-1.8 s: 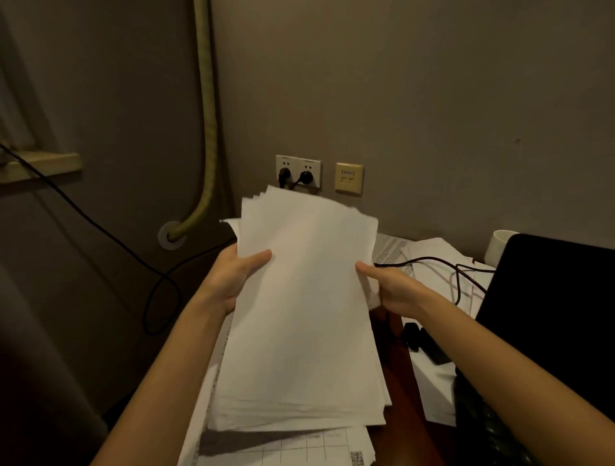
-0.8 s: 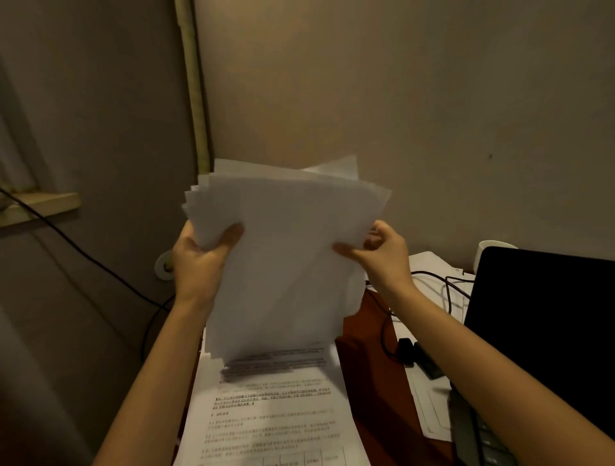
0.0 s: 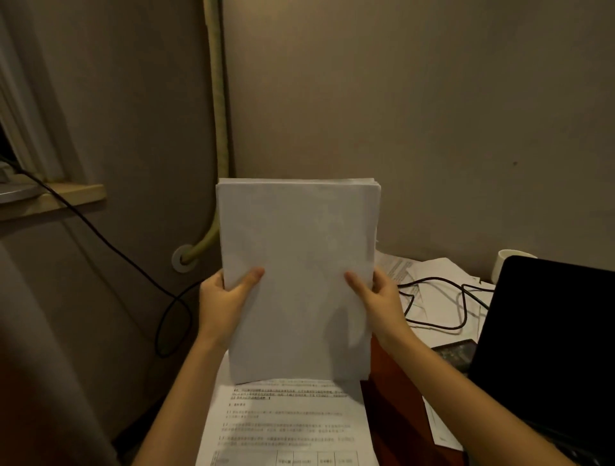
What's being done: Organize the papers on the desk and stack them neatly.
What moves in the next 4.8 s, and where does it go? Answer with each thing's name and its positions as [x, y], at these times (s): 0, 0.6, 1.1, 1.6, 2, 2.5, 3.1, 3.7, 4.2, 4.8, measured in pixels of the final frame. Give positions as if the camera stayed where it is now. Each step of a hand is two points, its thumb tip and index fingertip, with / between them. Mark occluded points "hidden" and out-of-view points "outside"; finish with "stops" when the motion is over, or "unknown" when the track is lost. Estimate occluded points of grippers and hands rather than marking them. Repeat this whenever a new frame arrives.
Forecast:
stack of blank white sheets: [298, 281] [305, 266] [290, 368] [284, 393] [280, 331] stops
single printed sheet: [394, 266] [394, 266] [394, 266] [394, 266] [394, 266] [394, 266] [375, 268] [376, 239] [342, 262] [336, 251]
left hand: [262, 267]/[255, 260] [268, 297]/[265, 295] [251, 357]/[247, 359] [234, 355]/[211, 359] [338, 291]/[344, 289] [329, 279]/[333, 270] [329, 280]/[334, 272] [334, 269]/[336, 270] [353, 271]/[347, 259] [327, 256]/[317, 251]
right hand: [345, 272]/[346, 263] [342, 302]/[343, 295] [331, 371]/[331, 369] [335, 379]/[358, 365] [376, 311]/[377, 308] [375, 278]/[374, 266] [374, 296]/[381, 281] [382, 249]/[384, 255] [361, 297]/[344, 277] [396, 288]/[396, 289]

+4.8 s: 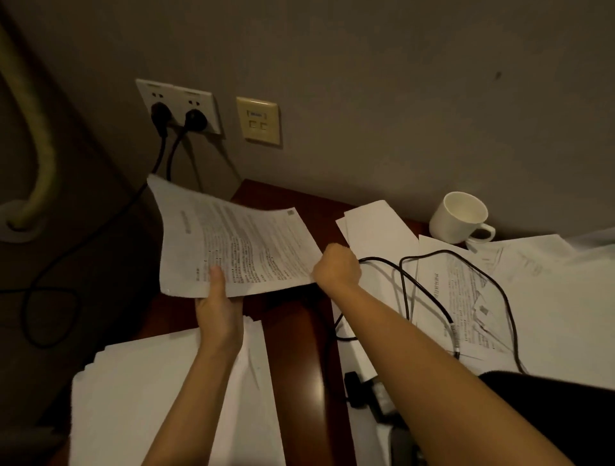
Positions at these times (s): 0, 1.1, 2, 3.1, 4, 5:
single printed sheet: [235, 245] [314, 296] [253, 286] hidden hidden hidden
bunch of white sheets: [380, 250] [361, 220] [294, 313] [250, 372] [27, 423] outside
left hand: [219, 265]/[206, 248] [263, 266]/[253, 247] [233, 296]/[247, 305] [193, 376]/[161, 338] outside [100, 447]/[94, 432]
right hand: [323, 264]/[323, 263] [360, 199]/[372, 201] [278, 410]/[268, 333] [311, 372]/[322, 341] [181, 388]/[194, 331] [244, 439]/[252, 410]

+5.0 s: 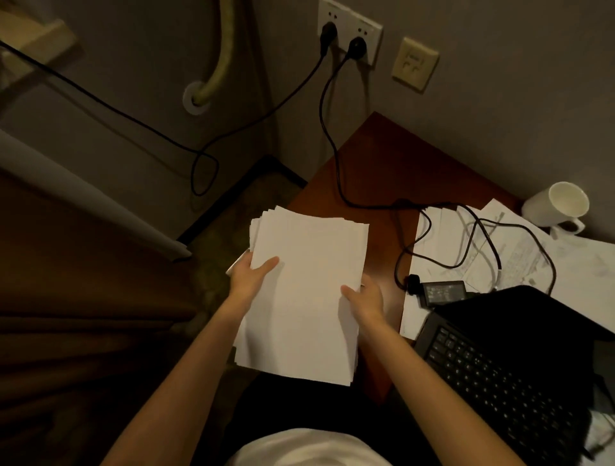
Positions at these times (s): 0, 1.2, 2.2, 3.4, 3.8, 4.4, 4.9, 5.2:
bunch of white sheets: [304, 296] [304, 288] [297, 253] stops
bunch of printed text documents: [504, 250] [504, 250] [517, 264] [518, 263] [531, 255] [568, 223] outside outside
black power adapter with cable: [443, 293] [443, 293] [443, 293] [443, 293] [439, 295] [444, 289] [430, 290] [430, 290]
left hand: [277, 258]/[268, 252] [316, 251]/[295, 227] [475, 213]/[482, 203] [490, 230]/[482, 219] [494, 238]/[489, 241] [521, 210]/[516, 206] [542, 203]/[521, 150] [567, 175]/[525, 116]
right hand: [343, 287]/[348, 276] [366, 283]/[373, 267] [523, 231]/[505, 214] [532, 229]/[520, 220] [554, 217]/[538, 213] outside/[601, 186] outside outside

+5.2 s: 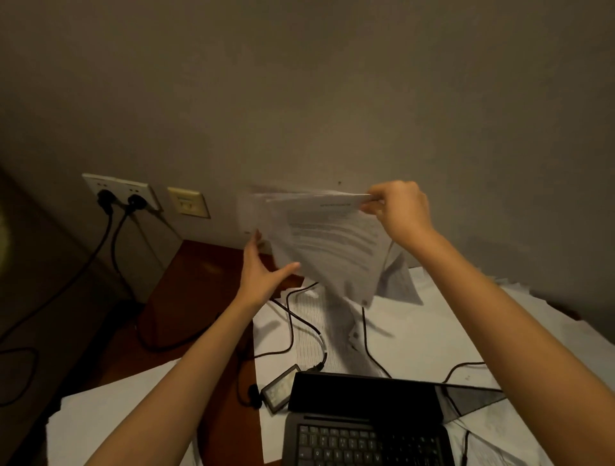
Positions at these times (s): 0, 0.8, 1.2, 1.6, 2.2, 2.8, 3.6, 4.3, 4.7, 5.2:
bunch of printed text documents: [327, 245] [281, 287] [274, 276] [270, 259] [261, 275] [261, 290] [236, 243] [274, 301] [268, 278] [246, 232]
left hand: [299, 263]/[258, 230] [245, 296]/[242, 282] [227, 277]/[227, 276] [234, 274]/[234, 266] [243, 303]/[238, 289] [234, 306]/[237, 303] [209, 270]/[213, 258] [237, 265]/[246, 277] [238, 278]/[238, 269] [208, 253]/[203, 244]
right hand: [367, 201]/[361, 200] [339, 253]/[347, 245] [337, 274]/[337, 262] [328, 278]/[318, 283] [324, 324]/[319, 307] [342, 278]/[340, 287] [335, 241]/[327, 236] [294, 209]/[284, 209] [314, 198]/[333, 175] [284, 243]/[292, 234]

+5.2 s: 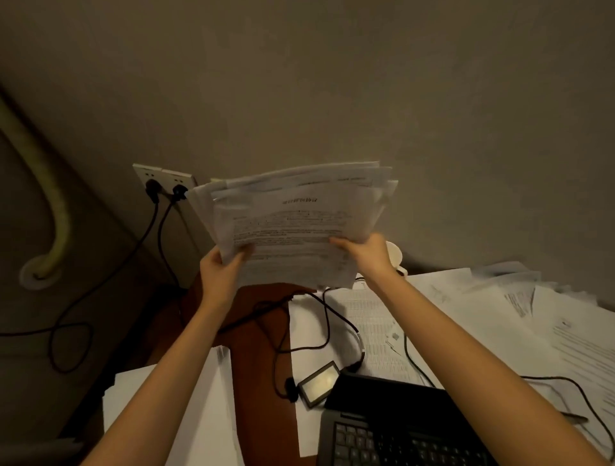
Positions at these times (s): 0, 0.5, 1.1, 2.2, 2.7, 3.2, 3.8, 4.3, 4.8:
bunch of printed text documents: [293, 226] [285, 259] [281, 245] [243, 285] [243, 292] [250, 273] [268, 272] [255, 289] [260, 286]
bunch of sheets with printed tables: [351, 336] [351, 336] [351, 336] [352, 358] [354, 356] [352, 356] [352, 356] [349, 345] [351, 315]
left hand: [252, 245]/[248, 236] [248, 260]/[241, 245] [260, 274]/[261, 266] [252, 308]/[246, 309] [253, 315]/[249, 316] [268, 302]/[279, 309] [276, 293]/[279, 294] [262, 311]/[260, 308] [266, 311]/[264, 309]
right hand: [330, 238]/[337, 228] [312, 262]/[315, 250] [309, 233]/[310, 230] [339, 301]/[334, 286] [343, 309]/[338, 298] [341, 312]/[337, 285] [340, 309]/[339, 293] [345, 302]/[346, 293] [355, 285]/[362, 273]

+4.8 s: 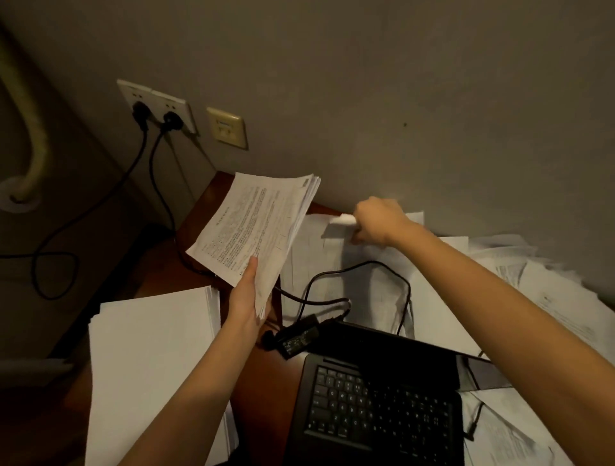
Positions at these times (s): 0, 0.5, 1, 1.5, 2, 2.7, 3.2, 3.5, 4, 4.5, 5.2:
bunch of printed text documents: [255, 231] [262, 235] [277, 227] [283, 291] [211, 372] hidden hidden hidden hidden hidden hidden
bunch of sheets with printed tables: [346, 269] [382, 214] [416, 89] [308, 232] [209, 296] [147, 378] [142, 396] [156, 394] [140, 397] [69, 399] [81, 433]
left hand: [259, 257]/[257, 255] [268, 254]/[263, 255] [265, 240]/[259, 237] [253, 225]/[248, 215] [185, 299]/[193, 287] [113, 382]/[128, 378] [120, 405]/[91, 390] [123, 404]/[112, 402] [122, 391]/[129, 376] [88, 393]/[69, 379] [83, 418]/[66, 391]
right hand: [354, 240]/[362, 229] [375, 192]/[399, 193] [425, 114]/[434, 113] [368, 225]/[376, 216] [300, 279]/[309, 262] [232, 355]/[239, 344] [254, 339]/[257, 327] [253, 416]/[248, 409] [220, 376]/[231, 366] [189, 368]/[196, 342] [172, 396]/[174, 379]

